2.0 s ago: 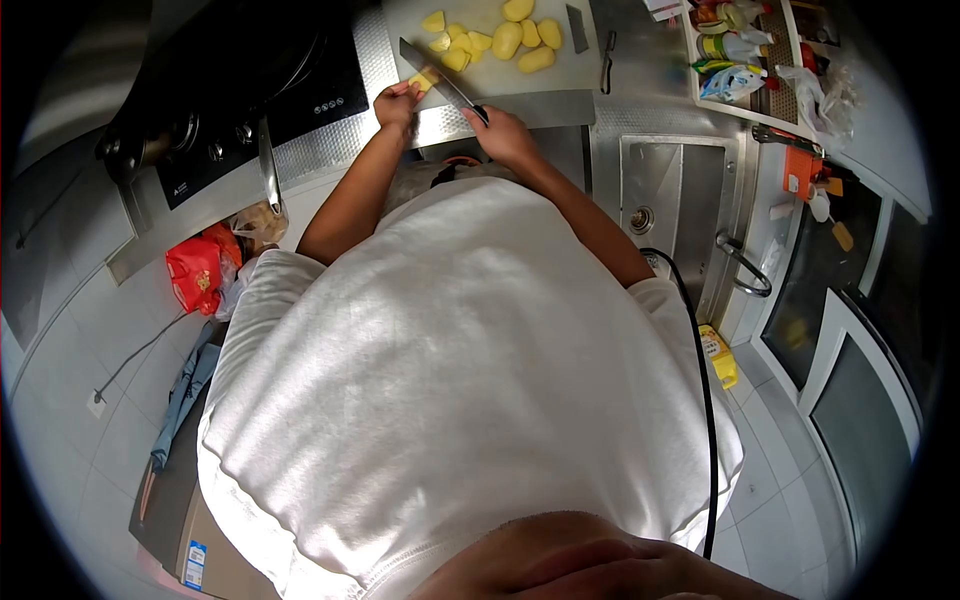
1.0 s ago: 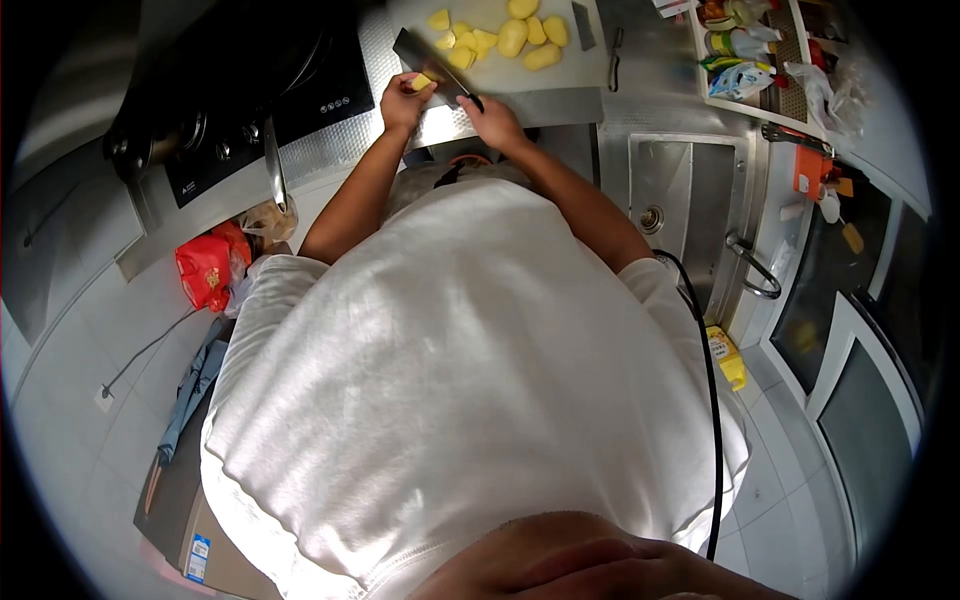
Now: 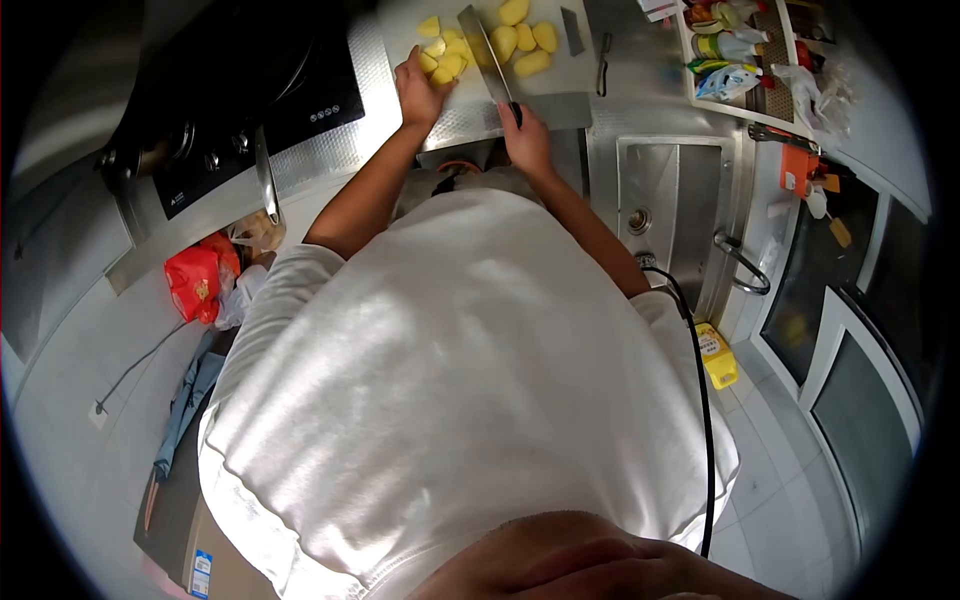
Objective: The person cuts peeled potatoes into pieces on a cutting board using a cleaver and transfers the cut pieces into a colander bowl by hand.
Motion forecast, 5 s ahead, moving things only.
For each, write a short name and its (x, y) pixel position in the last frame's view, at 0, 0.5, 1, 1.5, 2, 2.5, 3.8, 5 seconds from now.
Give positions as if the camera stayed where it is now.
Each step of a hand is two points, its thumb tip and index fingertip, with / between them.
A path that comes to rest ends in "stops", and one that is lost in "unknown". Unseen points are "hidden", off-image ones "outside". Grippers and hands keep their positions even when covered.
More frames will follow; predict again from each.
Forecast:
steel cleaver with black handle: (489, 63) (493, 57) (497, 66) (486, 55) (476, 31) outside (527, 50) (481, 82)
bunch of potato chunks: (447, 51) (459, 44) (460, 45) (467, 43) (477, 28) outside outside outside
small potato chunk: hidden hidden hidden hidden hidden (449, 42) (446, 64) hidden
peeled potato: (504, 43) (504, 43) (504, 43) (504, 43) (504, 43) (504, 43) (504, 43) (458, 73)
left hand: (458, 86)/(417, 48) (477, 65)/(447, 18) (467, 59)/(459, 31) (472, 45)/(458, 25) (486, 30)/(481, 11) outside (445, 72)/(444, 59) (467, 87)/(449, 77)
right hand: (501, 106)/(507, 117) (496, 102)/(505, 112) (496, 108)/(502, 118) (487, 97)/(484, 118) (479, 81)/(472, 103) outside (520, 98)/(521, 116) (502, 127)/(516, 133)

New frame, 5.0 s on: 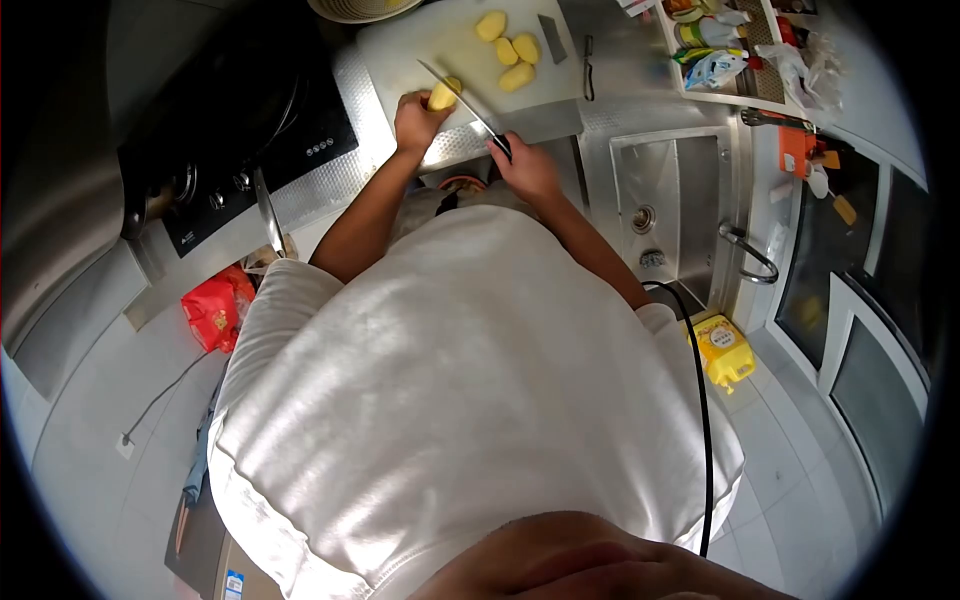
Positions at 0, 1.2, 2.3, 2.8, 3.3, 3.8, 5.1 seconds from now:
steel cleaver with black handle: (465, 103) (486, 79) (446, 77) (471, 74) (447, 91) (433, 101) (432, 98)
peeled potato: (444, 94) (429, 88) (419, 89) (414, 87) (404, 92) stops
left hand: (454, 108)/(435, 100) (425, 93)/(419, 98) (422, 93)/(411, 96) (429, 95)/(400, 79) (416, 98)/(395, 88) (408, 96)/(390, 95) (392, 86)/(403, 97)
right hand: (490, 147)/(505, 151) (510, 122)/(514, 133) (474, 103)/(489, 114) (496, 112)/(503, 132) (472, 131)/(481, 137) (462, 136)/(483, 138) (463, 132)/(480, 138)

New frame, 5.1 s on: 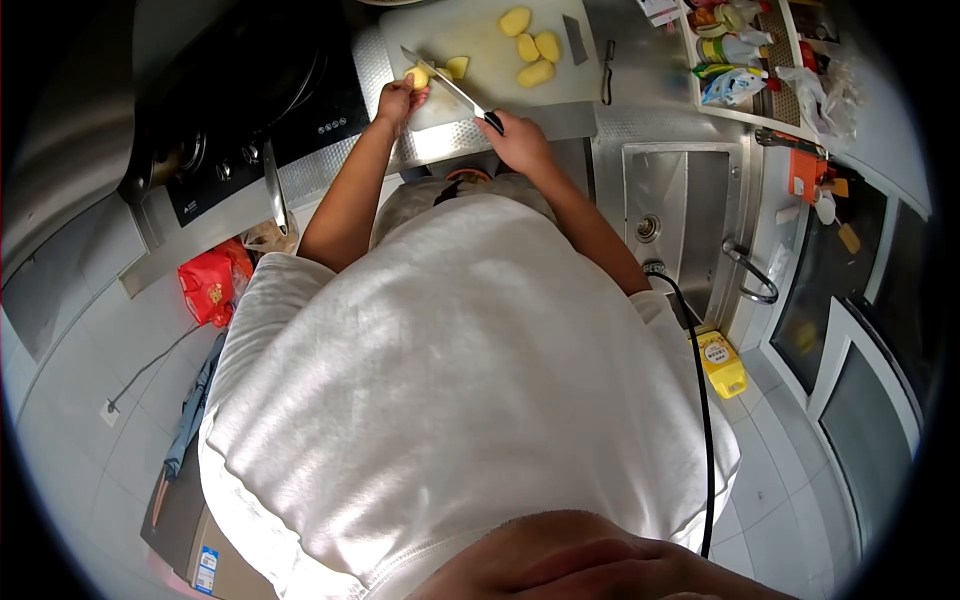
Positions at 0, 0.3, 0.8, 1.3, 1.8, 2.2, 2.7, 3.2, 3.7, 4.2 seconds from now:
steel cleaver with black handle: (450, 85) (447, 85) (440, 80) (458, 72) (450, 85) (445, 84) (436, 78) (441, 77) (430, 75) (441, 82)
peeled potato: (417, 76) (416, 78) (413, 76) (409, 73) (414, 68) (413, 68) (403, 73) (407, 68) stops
left hand: (411, 71)/(421, 83) (410, 73)/(419, 84) (426, 83)/(404, 69) (412, 80)/(398, 70) (420, 76)/(398, 71) (418, 76)/(399, 73) (402, 72)/(395, 74) (397, 68)/(391, 69) (395, 68)/(391, 71) (408, 62)/(397, 64)
right hand: (478, 123)/(495, 130) (475, 120)/(494, 126) (464, 108)/(484, 118) (480, 104)/(491, 120) (471, 122)/(485, 129) (467, 120)/(484, 128) (458, 110)/(474, 124) (460, 113)/(476, 124) (450, 109)/(466, 122) (462, 118)/(476, 125)

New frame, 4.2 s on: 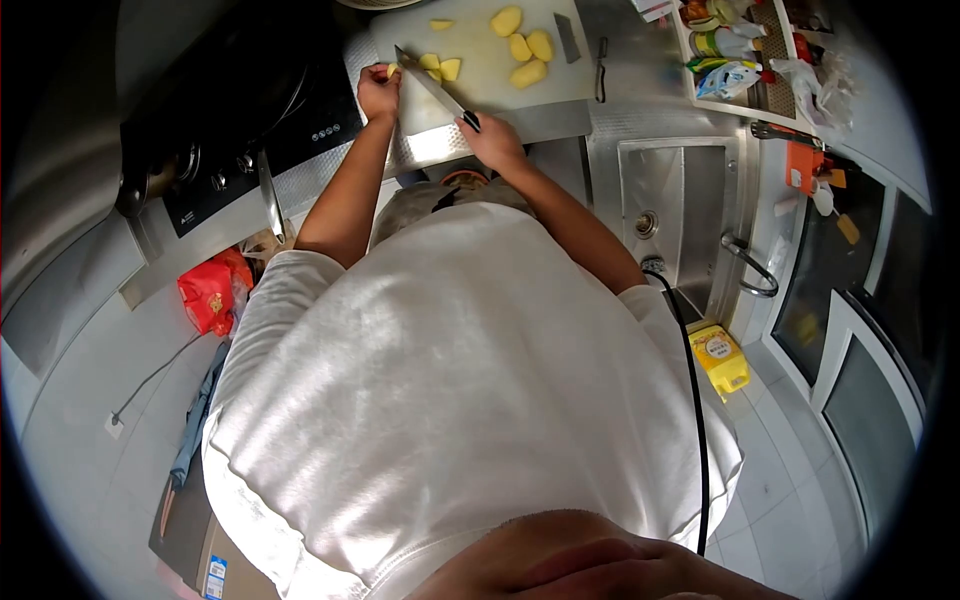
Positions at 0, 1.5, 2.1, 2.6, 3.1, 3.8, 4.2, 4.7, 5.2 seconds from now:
steel cleaver with black handle: (434, 85) (463, 51) outside outside outside (562, 69) (488, 90) (485, 82) (482, 77)
bunch of potato chunks: (438, 67) (444, 36) outside outside outside stops
peeled potato: (506, 21) (506, 21) (506, 21) (506, 21) (506, 21) (486, 36) (455, 68) stops
left hand: (400, 66)/(389, 69) (454, 39)/(434, 18) outside outside outside (485, 46)/(499, 24) (451, 81)/(438, 67) (456, 72)/(438, 64) (456, 71)/(437, 69)
right hand: (456, 121)/(470, 127) (474, 93)/(477, 111) (452, 34)/(459, 57) (454, 31)/(469, 20) (532, 53)/(543, 41) (559, 133)/(560, 126) (505, 136)/(518, 140) (500, 126)/(511, 134) (495, 119)/(505, 128)

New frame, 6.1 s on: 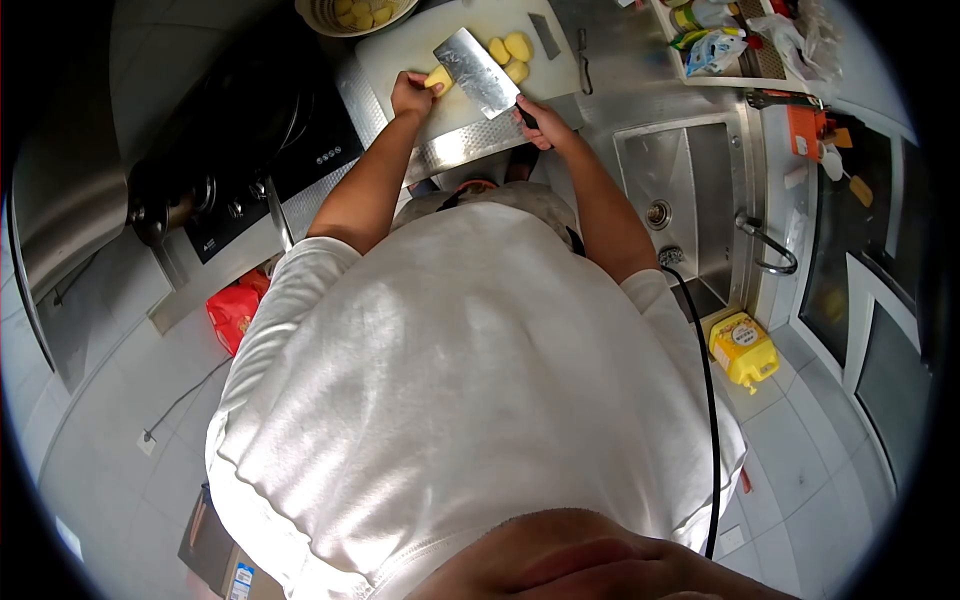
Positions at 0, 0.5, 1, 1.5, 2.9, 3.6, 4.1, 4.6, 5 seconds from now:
steel cleaver with black handle: (480, 75) (482, 77) (486, 82) (464, 79) (468, 82) (460, 85) (465, 80) (481, 70) (467, 83)
peeled potato: (439, 78) (437, 78) (439, 78) (437, 74) (434, 80) (435, 80) (434, 82) (416, 77) (422, 77)
left hand: (442, 82)/(424, 80) (437, 80)/(425, 75) (434, 79)/(429, 70) (451, 81)/(432, 69) (439, 75)/(424, 81) (443, 77)/(423, 86) (436, 76)/(420, 83) (426, 80)/(396, 66) (428, 91)/(412, 72)
right hand: (517, 94)/(518, 119) (521, 95)/(523, 120) (520, 105)/(523, 129) (478, 123)/(490, 124) (490, 124)/(499, 129) (483, 125)/(498, 128) (488, 116)/(500, 123) (502, 112)/(505, 128) (490, 126)/(500, 133)

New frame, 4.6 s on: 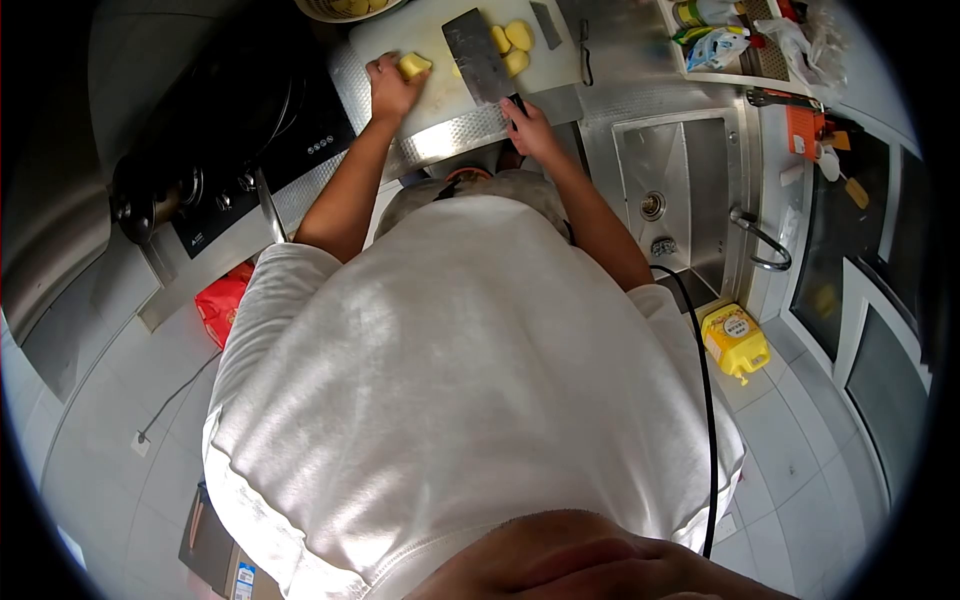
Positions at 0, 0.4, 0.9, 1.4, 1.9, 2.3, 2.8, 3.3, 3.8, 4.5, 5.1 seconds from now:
steel cleaver with black handle: (482, 58) (466, 71) (448, 76) (450, 72) (456, 57) (460, 59) (471, 55) (433, 74) (431, 72) (426, 72) (431, 62)
left hand: (424, 67)/(393, 52) (425, 79)/(409, 59) (429, 75)/(406, 66) (437, 74)/(411, 59) (434, 71)/(411, 60) (427, 75)/(408, 62) (401, 65)/(397, 61) (396, 73)/(388, 66) (402, 72)/(389, 68) (415, 76)/(397, 67) (417, 73)/(398, 63)
right hand: (503, 101)/(505, 118) (490, 116)/(499, 123) (479, 113)/(495, 113) (476, 105)/(494, 107) (488, 84)/(500, 93) (496, 83)/(507, 97) (500, 97)/(510, 110) (464, 111)/(479, 109) (462, 108)/(479, 107) (454, 106)/(471, 106) (458, 91)/(473, 102)

